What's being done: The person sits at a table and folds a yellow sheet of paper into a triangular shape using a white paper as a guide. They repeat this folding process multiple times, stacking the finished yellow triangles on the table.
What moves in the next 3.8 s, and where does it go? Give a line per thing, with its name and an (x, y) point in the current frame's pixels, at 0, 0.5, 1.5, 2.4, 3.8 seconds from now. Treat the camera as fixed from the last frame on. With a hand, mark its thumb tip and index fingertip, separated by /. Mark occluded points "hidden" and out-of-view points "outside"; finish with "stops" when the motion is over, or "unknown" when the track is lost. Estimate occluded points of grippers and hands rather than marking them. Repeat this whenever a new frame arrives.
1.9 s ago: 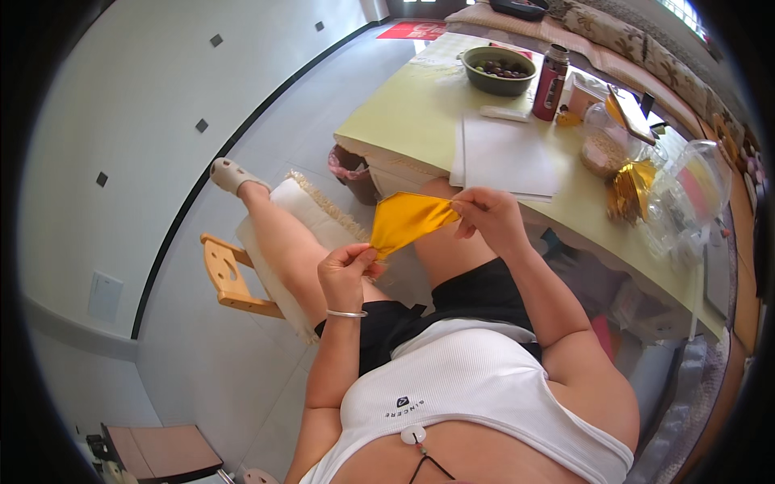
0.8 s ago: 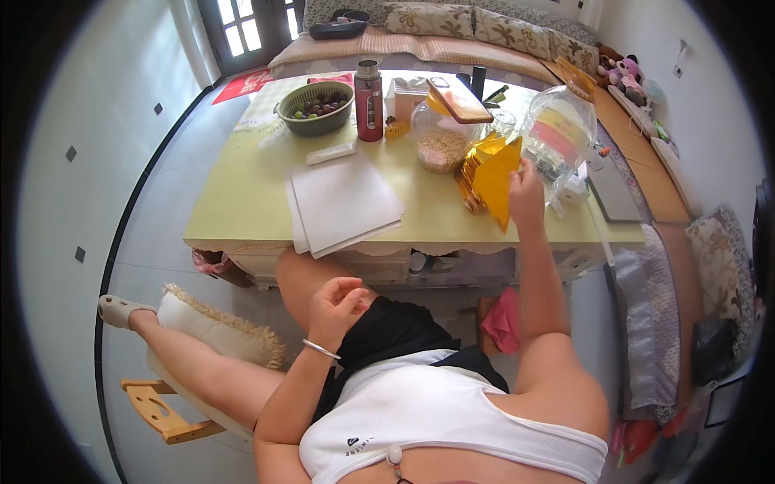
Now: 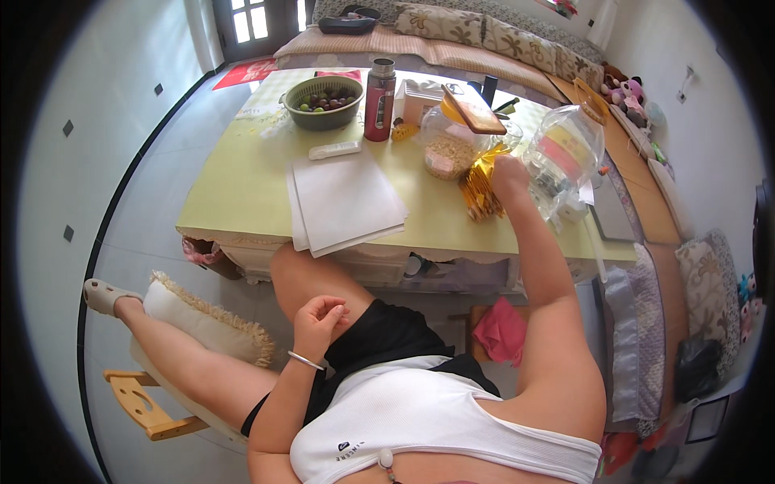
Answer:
left hand: (339, 306)/(342, 302) (337, 306)/(340, 302) (293, 254)/(293, 245) (302, 204)/(297, 213) (307, 207)/(299, 220)
right hand: (491, 161)/(498, 166) (481, 166)/(494, 167) (368, 225)/(371, 226) (383, 196)/(384, 196) (378, 187)/(390, 195)

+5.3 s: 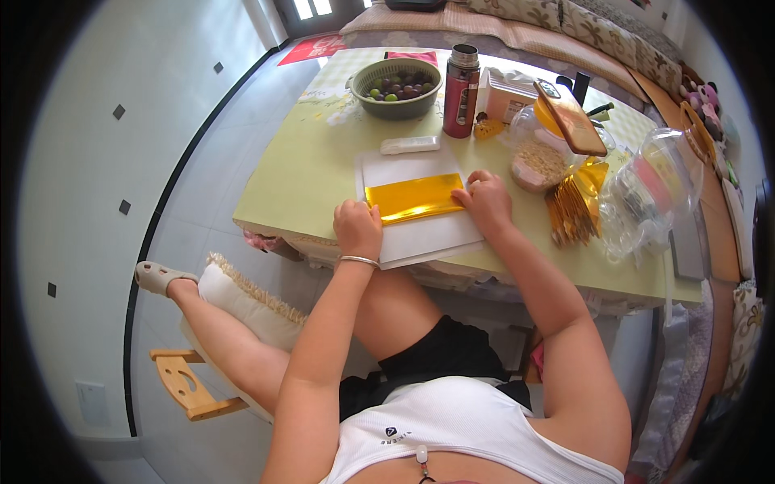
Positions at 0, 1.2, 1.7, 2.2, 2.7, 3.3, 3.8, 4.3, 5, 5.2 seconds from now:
gold foil sheet with white back: (414, 198) (421, 197) (418, 198) (414, 200) (420, 198) (422, 202) (421, 204) (418, 211) stops
left hand: (376, 208)/(367, 213) (430, 257)/(414, 209) (411, 258)/(386, 215) (382, 210)/(366, 187) (380, 206)/(381, 195) (384, 208)/(386, 202) (378, 202)/(380, 203) (381, 217)/(375, 221) (379, 223)/(366, 226) (379, 227)/(373, 213)
right hand: (455, 193)/(466, 199) (454, 250)/(448, 205) (461, 192)/(456, 181) (452, 192)/(459, 167) (453, 190)/(464, 166) (464, 182)/(457, 184) (461, 182)/(463, 189) (462, 192)/(466, 199) (462, 209)/(471, 212) (462, 212)/(471, 214)

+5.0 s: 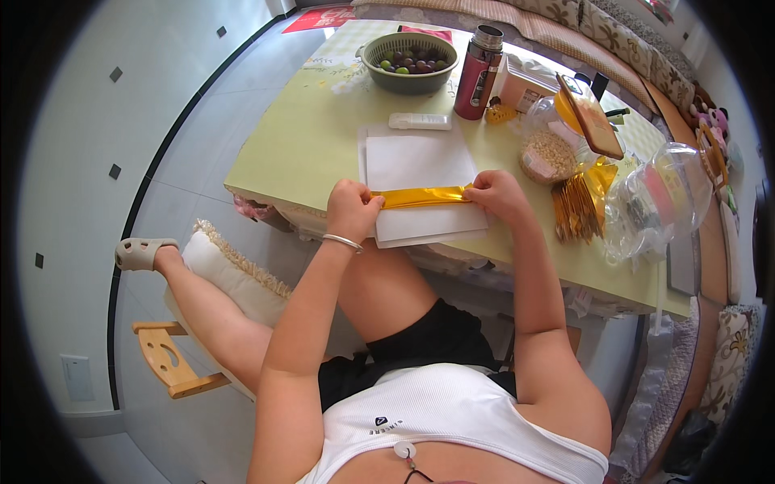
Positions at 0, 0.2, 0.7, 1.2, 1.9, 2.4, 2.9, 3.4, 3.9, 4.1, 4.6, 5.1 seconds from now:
gold foil sheet with white back: (420, 194) (420, 193) (434, 181) (416, 185) (423, 191) (440, 205) (424, 214) (423, 204) (425, 216) (420, 216) stops
left hand: (378, 199)/(365, 201) (378, 204)/(373, 188) (400, 205)/(420, 200) (348, 215)/(376, 194) (424, 254)/(385, 197) (427, 219)/(397, 190) (406, 210)/(418, 184) (437, 268)/(415, 209) (410, 257)/(414, 230) (394, 258)/(404, 239) (388, 241)/(387, 237) (377, 220)/(368, 223)
right hand: (467, 193)/(475, 197) (466, 195)/(474, 199) (466, 194)/(472, 174) (426, 254)/(431, 197) (440, 243)/(462, 190) (435, 282)/(445, 242) (468, 269)/(455, 222) (450, 249)/(446, 218) (459, 252)/(454, 240) (450, 251)/(446, 239) (455, 244)/(455, 238) (450, 197)/(459, 197)

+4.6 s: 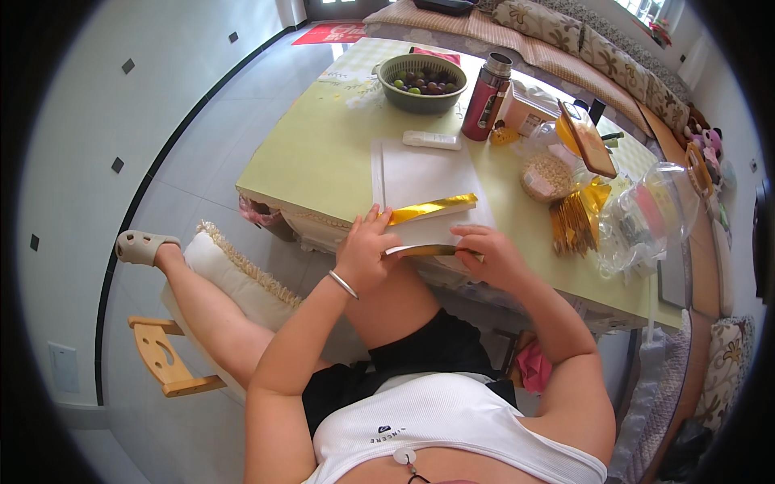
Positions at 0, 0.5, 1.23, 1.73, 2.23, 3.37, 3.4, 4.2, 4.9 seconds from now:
gold foil sheet with white back: (432, 224) (427, 225) (422, 219) stops
left hand: (397, 250)/(396, 246) (387, 230)/(378, 232) (429, 254)/(420, 220) (394, 231)/(371, 206) (379, 233)/(369, 203) (431, 264)/(423, 216) (431, 264)/(425, 217) (415, 280)/(403, 219) (381, 241)/(386, 219)
right hand: (461, 255)/(461, 249) (456, 212)/(465, 212) (452, 206)/(461, 204) (452, 207)/(460, 205) (450, 206)/(460, 204) (457, 202)/(466, 205) (457, 202)/(466, 205) (437, 266)/(449, 213) (447, 262)/(462, 213)

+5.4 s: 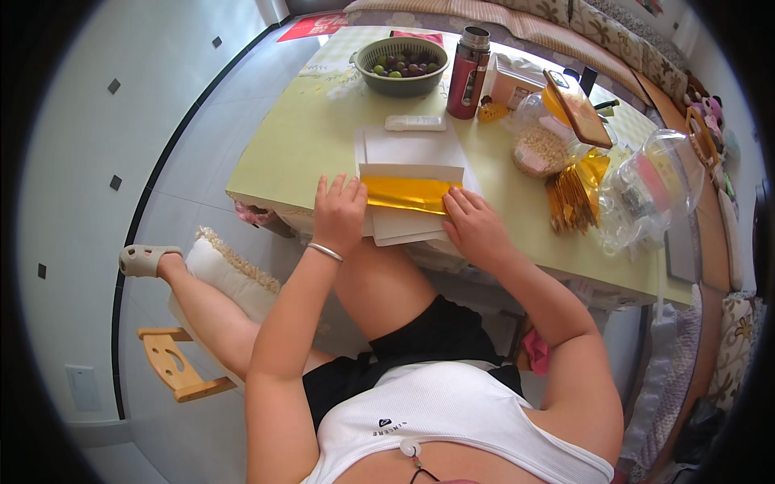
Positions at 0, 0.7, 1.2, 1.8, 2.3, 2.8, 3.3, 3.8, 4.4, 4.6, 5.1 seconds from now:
gold foil sheet with white back: (409, 191) (406, 178) (403, 177) (407, 176) (408, 182) (414, 204) (414, 202) (412, 202) (409, 203) (411, 202) (424, 206)
left hand: (359, 202)/(361, 184) (421, 206)/(413, 209) (419, 196)/(407, 200) (421, 194)/(408, 197) (395, 208)/(390, 201) (382, 224)/(390, 219) (394, 204)/(390, 183) (397, 202)/(392, 182) (392, 221)/(396, 207) (399, 212)/(398, 202) (406, 198)/(402, 175)
right hand: (444, 223)/(450, 195) (449, 200)/(455, 197) (447, 191)/(455, 181) (413, 241)/(429, 191) (417, 252)/(409, 203) (451, 226)/(440, 216) (420, 217)/(430, 216) (423, 212)/(412, 195) (420, 212)/(410, 194) (426, 209)/(413, 186) (440, 183)/(419, 157)

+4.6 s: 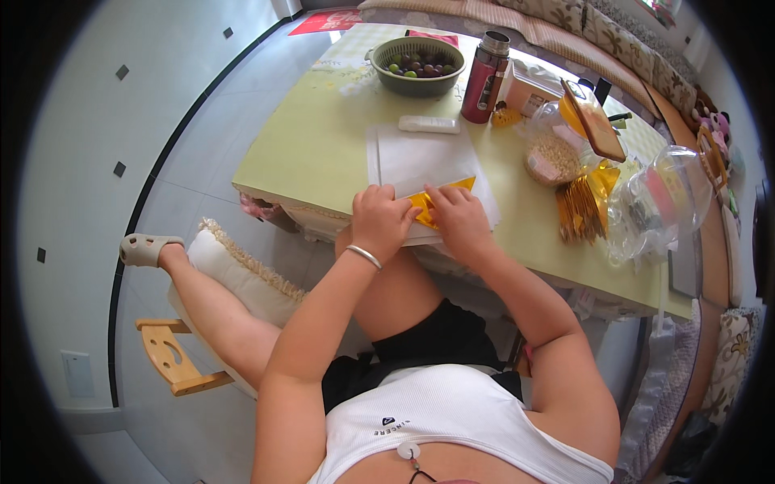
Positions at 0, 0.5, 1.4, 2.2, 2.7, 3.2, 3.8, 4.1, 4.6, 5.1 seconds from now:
gold foil sheet with white back: (421, 204) (434, 209) (433, 208) (410, 224) (359, 250) (347, 267) (348, 275) (351, 274) (396, 264) (514, 226)
left hand: (409, 214)/(409, 203) (417, 200)/(413, 177) (429, 270)/(439, 224) (371, 245)/(368, 240) (320, 281)/(316, 277) (307, 293)/(303, 281) (307, 298)/(306, 296) (311, 298)/(310, 295) (367, 294)/(363, 290) (451, 285)/(447, 268)
right hand: (436, 212)/(425, 188) (451, 186)/(432, 159) (446, 233)/(443, 177) (454, 229)/(455, 220) (406, 244)/(406, 238) (401, 253)/(391, 251) (395, 266)/(393, 270) (399, 265)/(397, 268) (439, 247)/(435, 237) (499, 256)/(499, 236)

